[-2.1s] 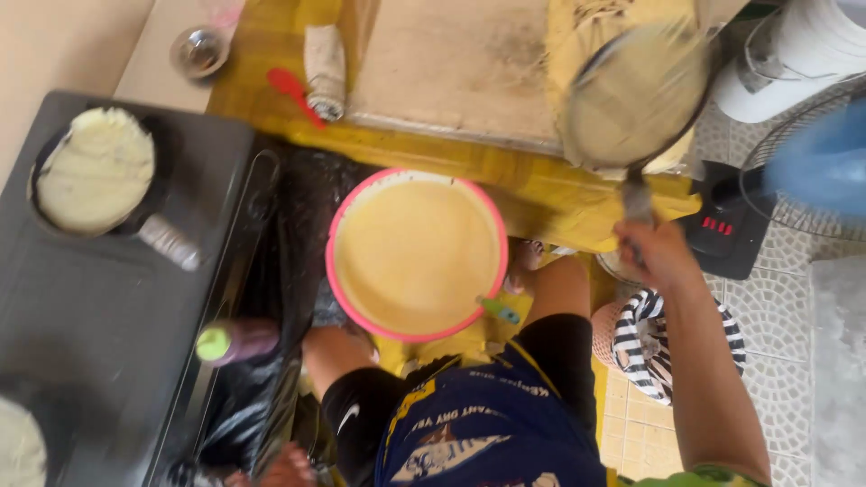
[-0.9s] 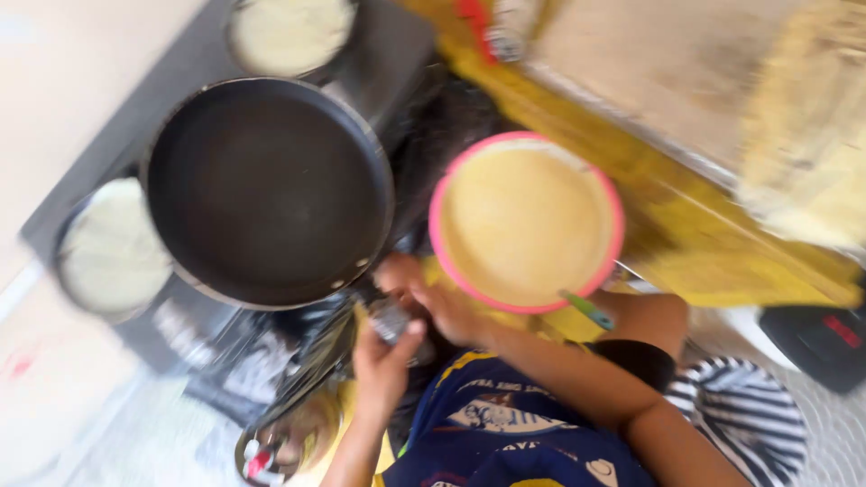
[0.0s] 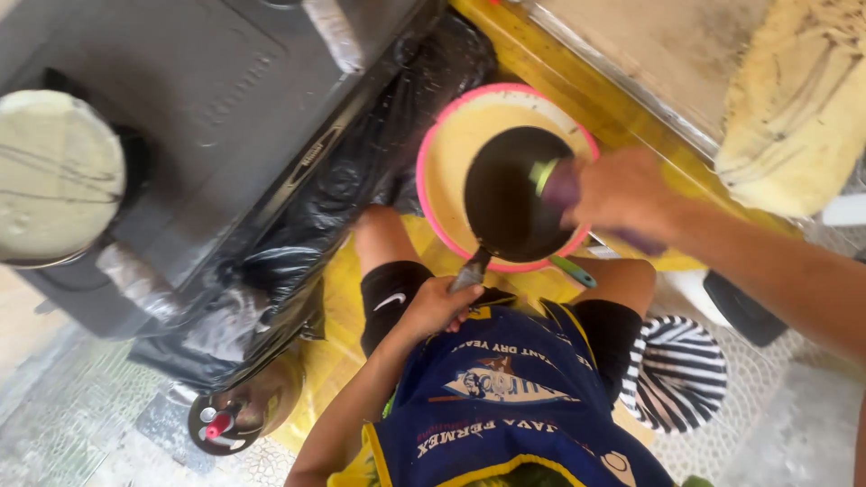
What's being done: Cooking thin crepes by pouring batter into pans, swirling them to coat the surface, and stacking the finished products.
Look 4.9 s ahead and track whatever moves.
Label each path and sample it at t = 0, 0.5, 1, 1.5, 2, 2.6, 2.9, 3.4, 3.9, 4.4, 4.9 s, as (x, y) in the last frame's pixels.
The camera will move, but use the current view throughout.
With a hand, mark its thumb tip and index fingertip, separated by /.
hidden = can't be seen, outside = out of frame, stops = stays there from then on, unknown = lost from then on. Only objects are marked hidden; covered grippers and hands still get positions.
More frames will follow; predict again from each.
black frying pan with wrapped handle: (521, 193) (560, 182) (214, 73) (346, 111) (490, 167) (513, 150) (495, 129) (525, 106) (568, 183) (595, 167) (528, 152)
purple squeeze bottle with green cap: (595, 203) (651, 257) (420, 131) (373, 151) (333, 168) stops
ladle with green handle: (571, 269) (571, 269) (571, 269) (571, 269) (598, 216) (599, 190) (611, 149) (619, 166) (615, 172) (647, 161) (603, 220)
left hand: (479, 288)/(467, 303) (510, 280)/(495, 294) (333, 274)/(331, 279) (375, 293)/(370, 292) (447, 257)/(430, 276) (471, 213)/(458, 234) (464, 199)/(453, 226) (499, 226)/(497, 246) (517, 227)/(498, 253) (517, 253)/(506, 269) (461, 223)/(430, 222)
right hand: (563, 228)/(584, 185) (614, 248)/(641, 232) (408, 171)/(422, 115) (453, 218)/(460, 196) (634, 232)/(633, 232) (663, 245)/(659, 216) (676, 221)/(672, 191) (698, 239)/(695, 213) (664, 244)/(671, 214) (703, 250)/(714, 213) (640, 267)/(642, 250)

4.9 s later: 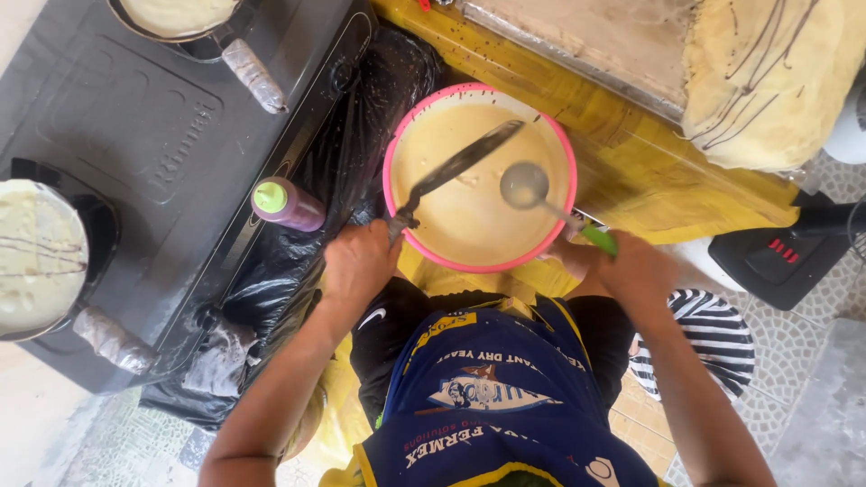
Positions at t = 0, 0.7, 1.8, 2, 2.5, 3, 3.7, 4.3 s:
black frying pan with wrapped handle: (464, 160) (471, 173) outside outside (187, 17) stops
black frying pan with wrapped handle: (179, 18) (179, 18) outside outside (668, 106) (780, 33) (350, 70) (183, 237)
purple squeeze bottle with green cap: (287, 204) (287, 204) (287, 204) (287, 204) (287, 204) (287, 204) (287, 204) (321, 183)
ladle with green handle: (559, 212) (531, 253) (546, 262) stops
left hand: (407, 241)/(377, 245) (402, 247)/(386, 257) (296, 94)/(323, 131) (239, 44)/(267, 71) (277, 108)/(344, 143) (442, 231)/(469, 249) (476, 262)/(455, 223) (278, 350)/(276, 361)
right hand: (603, 254)/(606, 236) (550, 269)/(545, 252) outside (538, 83)/(499, 85) (693, 233)/(681, 252) (763, 176)/(811, 124) (465, 235)/(441, 259) (299, 207)/(325, 160)

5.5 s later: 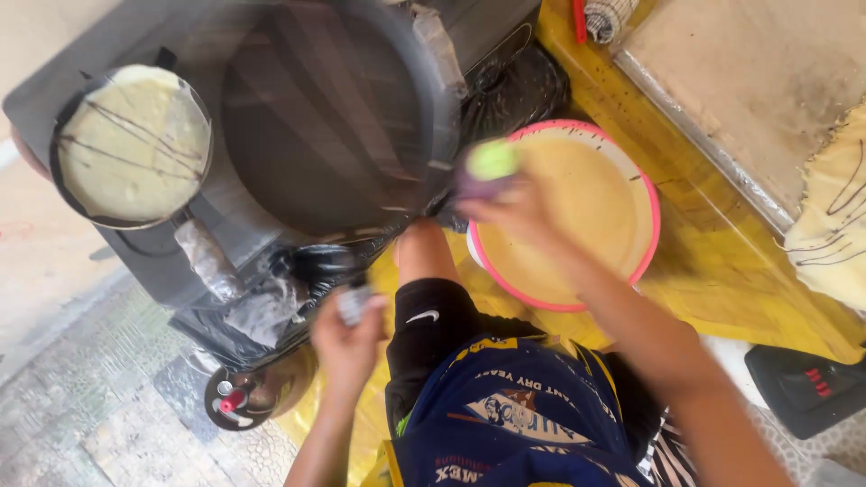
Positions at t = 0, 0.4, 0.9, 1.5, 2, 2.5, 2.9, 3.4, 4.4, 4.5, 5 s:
black frying pan with wrapped handle: (332, 115) (301, 135) (537, 216) (565, 195) (561, 175) (602, 140) (604, 217) (638, 205) (621, 203) (599, 211) (569, 204)
purple squeeze bottle with green cap: (487, 173) (445, 175) (398, 177) stops
ladle with green handle: (608, 317) (608, 317) (628, 280) (664, 261) (686, 199) (688, 227) (679, 222) (726, 218) (646, 293) (637, 295) (599, 300)
left hand: (383, 298)/(375, 297) (370, 330)/(368, 326) (481, 292)/(457, 304) (511, 245)/(486, 255) (510, 235)/(499, 250) (548, 258)/(541, 272) (554, 251)/(533, 268) (551, 289)/(534, 296) (520, 256)/(496, 255) (516, 258)/(496, 260) (494, 269)/(477, 264)
right hand: (465, 207)/(480, 172) (449, 221)/(455, 192) (637, 297)/(642, 296) (729, 319)/(724, 289) (761, 281)/(744, 248) (781, 312)/(761, 282) (726, 307)/(735, 271) (788, 323)/(789, 282) (679, 326)/(667, 307) (672, 330)/(658, 314) (592, 323)/(602, 308)

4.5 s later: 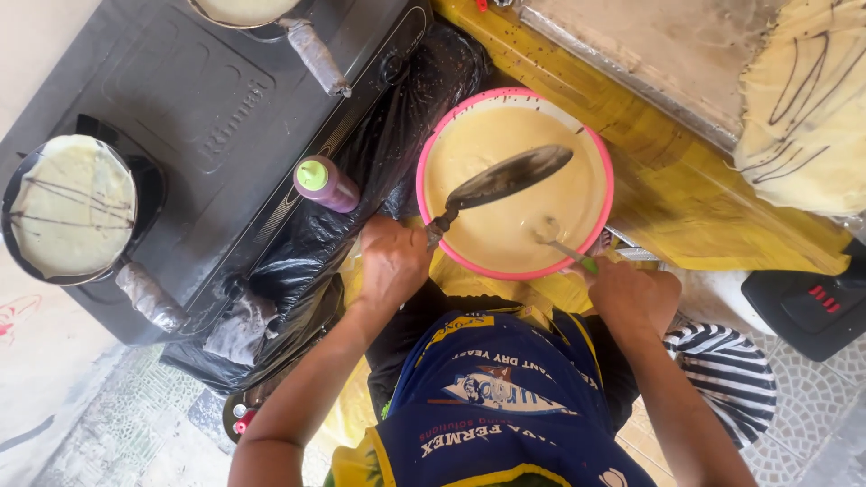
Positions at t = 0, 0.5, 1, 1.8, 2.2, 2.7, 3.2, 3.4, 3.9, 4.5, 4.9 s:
black frying pan with wrapped handle: (510, 177) (496, 175) (494, 154) (78, 212) (85, 219) (85, 219) (85, 219) (76, 215) (67, 219) stops
black frying pan with wrapped handle: (72, 210) (72, 210) (50, 206) (353, 102) (708, 158) (854, 94) (673, 50) (590, 30) (499, 64) (143, 176) (233, 199)
purple squeeze bottle with green cap: (326, 184) (326, 184) (326, 184) (326, 184) (326, 184) (326, 184) (326, 184) (326, 184) (326, 184) (326, 184) (377, 172)
ladle with green handle: (568, 252) (553, 262) (567, 276) stops
left hand: (433, 240)/(415, 246) (437, 253)/(420, 252) (362, 255)/(358, 257) (139, 281)/(167, 282) (253, 329)/(330, 339) (374, 297)/(407, 347) (190, 313)/(123, 340) (201, 323)/(201, 314) (221, 274)/(270, 267) (318, 329)/(300, 323) (321, 336)/(314, 347)
right hand: (606, 279)/(598, 266) (552, 286)/(562, 270) (100, 288)/(139, 295) (480, 251)/(442, 236) (690, 309)/(675, 291) (802, 232)/(860, 199) (739, 190)/(744, 204) (637, 188)/(644, 156) (546, 248)/(525, 235) (371, 232)/(384, 201) (350, 190)/(388, 141)

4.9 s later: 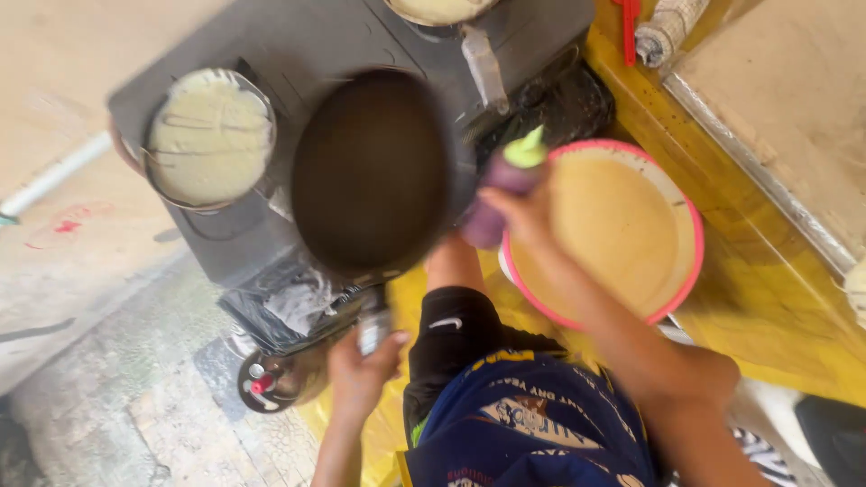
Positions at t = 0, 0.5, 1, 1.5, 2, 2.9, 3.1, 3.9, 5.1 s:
black frying pan with wrapped handle: (372, 176) (620, 267) (618, 245) (214, 148) (561, 216) (615, 226) (613, 208) (660, 184) (618, 216)
purple squeeze bottle with green cap: (505, 189) (697, 295) (741, 305) (437, 188) (434, 194) stops
ladle with green handle: (645, 345) (645, 345) (645, 345) (645, 345) (629, 327) (706, 285) (707, 265) (714, 276) (732, 308)
left hand: (409, 332)/(394, 340) (556, 352)/(539, 358) (553, 339)/(533, 348) (361, 312)/(365, 318) (506, 327)/(486, 340) (561, 270)/(541, 285) (563, 257)/(544, 280) (598, 275)/(588, 297) (545, 284)/(510, 280)
right hand: (474, 199)/(523, 163) (642, 309)/(689, 266) (678, 298)/(730, 284) (420, 214)/(448, 168) (629, 342)/(640, 341) (763, 354)/(764, 325) (765, 340)/(764, 310) (772, 371)/(783, 337) (753, 373)/(764, 355)

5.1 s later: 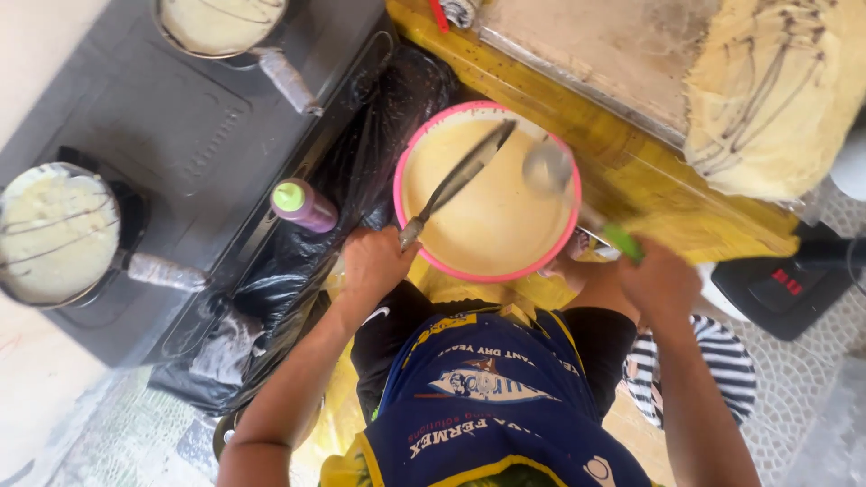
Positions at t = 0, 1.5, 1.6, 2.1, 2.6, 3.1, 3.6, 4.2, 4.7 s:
black frying pan with wrapped handle: (221, 23) outside outside outside (776, 71) (805, 83) (413, 28) (134, 220) (489, 207)
black frying pan with wrapped handle: (468, 166) (427, 140) (395, 93) (235, 0) (220, 9) (220, 9) (220, 9) (220, 9) hidden
purple squeeze bottle with green cap: (304, 206) (304, 206) (304, 206) (304, 206) (304, 206) (304, 206) (304, 206) (318, 185) (565, 236)
ladle with green handle: (585, 210) (552, 268) stops
left hand: (422, 249)/(390, 258) (419, 231)/(415, 256) (394, 192)/(396, 228) (281, 50)/(306, 73) (356, 148)/(404, 175) (437, 222)/(454, 235) (514, 238)/(496, 217) (268, 336)/(262, 349) (458, 299)/(450, 313)
right hand: (619, 259)/(629, 240) (252, 50)/(256, 71) (247, 30)/(251, 47) (557, 131)/(526, 123) (704, 225)/(704, 230) (775, 227)/(824, 186) (480, 216)/(467, 221) (285, 204)/(321, 158) (512, 258)/(537, 214)

